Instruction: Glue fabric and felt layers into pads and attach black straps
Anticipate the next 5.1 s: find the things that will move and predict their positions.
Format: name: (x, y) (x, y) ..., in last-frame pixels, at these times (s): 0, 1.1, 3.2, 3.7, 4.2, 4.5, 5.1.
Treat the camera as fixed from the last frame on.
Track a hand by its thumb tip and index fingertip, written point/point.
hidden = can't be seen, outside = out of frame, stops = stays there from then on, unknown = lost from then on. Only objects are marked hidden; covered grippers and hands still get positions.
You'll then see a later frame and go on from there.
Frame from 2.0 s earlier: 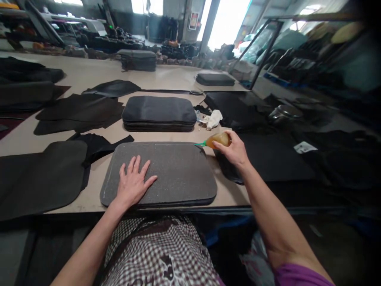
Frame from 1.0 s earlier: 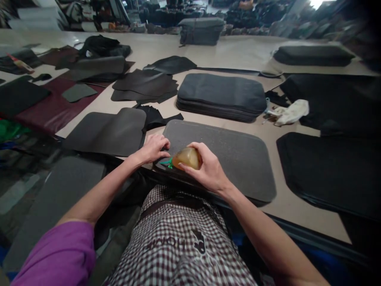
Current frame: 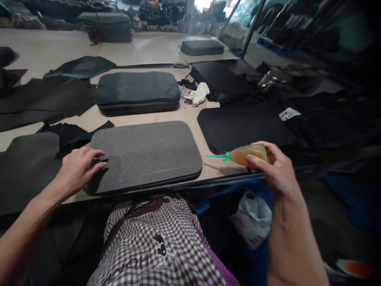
glue bottle with green nozzle: (246, 155) (235, 143) (187, 110) stops
black strap: hidden hidden (66, 117) (163, 168) (186, 184) (178, 181) (169, 150)
left hand: (106, 161)/(105, 156) (143, 155)/(142, 146) (44, 111)/(44, 122) (154, 157)/(153, 162) (174, 170)/(173, 172) (168, 139)/(163, 146) (164, 122)/(160, 123)
right hand: (244, 158)/(250, 146) (236, 142)/(244, 134) (195, 104)/(199, 95) (172, 169)/(167, 141) (182, 165)/(178, 169) (179, 170)/(175, 162) (180, 162)/(178, 161)

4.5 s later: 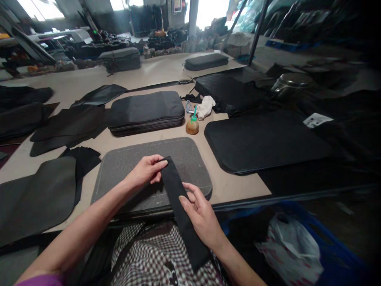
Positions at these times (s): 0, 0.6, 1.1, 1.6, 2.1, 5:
black strap: (182, 211) (174, 171) (175, 171) (173, 172) (172, 170) (173, 169)
left hand: (170, 162)/(166, 169) (168, 140)/(165, 141) (169, 141)/(168, 142) (171, 148)/(168, 144) (171, 150)/(167, 146) (90, 205)/(97, 183)
right hand: (182, 198)/(179, 186) (183, 187)/(183, 184) (182, 189)/(184, 186) (181, 194)/(181, 192) (181, 194)/(180, 191) (98, 216)/(96, 194)

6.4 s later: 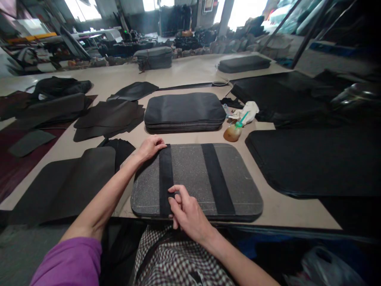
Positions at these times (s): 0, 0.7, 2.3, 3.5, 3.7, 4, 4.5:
black strap: (166, 179) (165, 178) (181, 174) stops
black fabric sheet: (316, 161) (316, 161) (316, 161) (325, 157) (322, 158) (293, 166) (288, 168)
left hand: (166, 145)/(162, 147) (166, 146)/(164, 145) (168, 145)/(171, 141) (284, 168)/(271, 162) (314, 167)/(295, 168) (307, 181)/(285, 171) (289, 175)/(277, 161)
right hand: (171, 198)/(167, 195) (169, 198)/(168, 194) (289, 175)/(292, 168) (325, 174)/(314, 174) (318, 186)/(311, 187) (373, 175)/(362, 174) outside

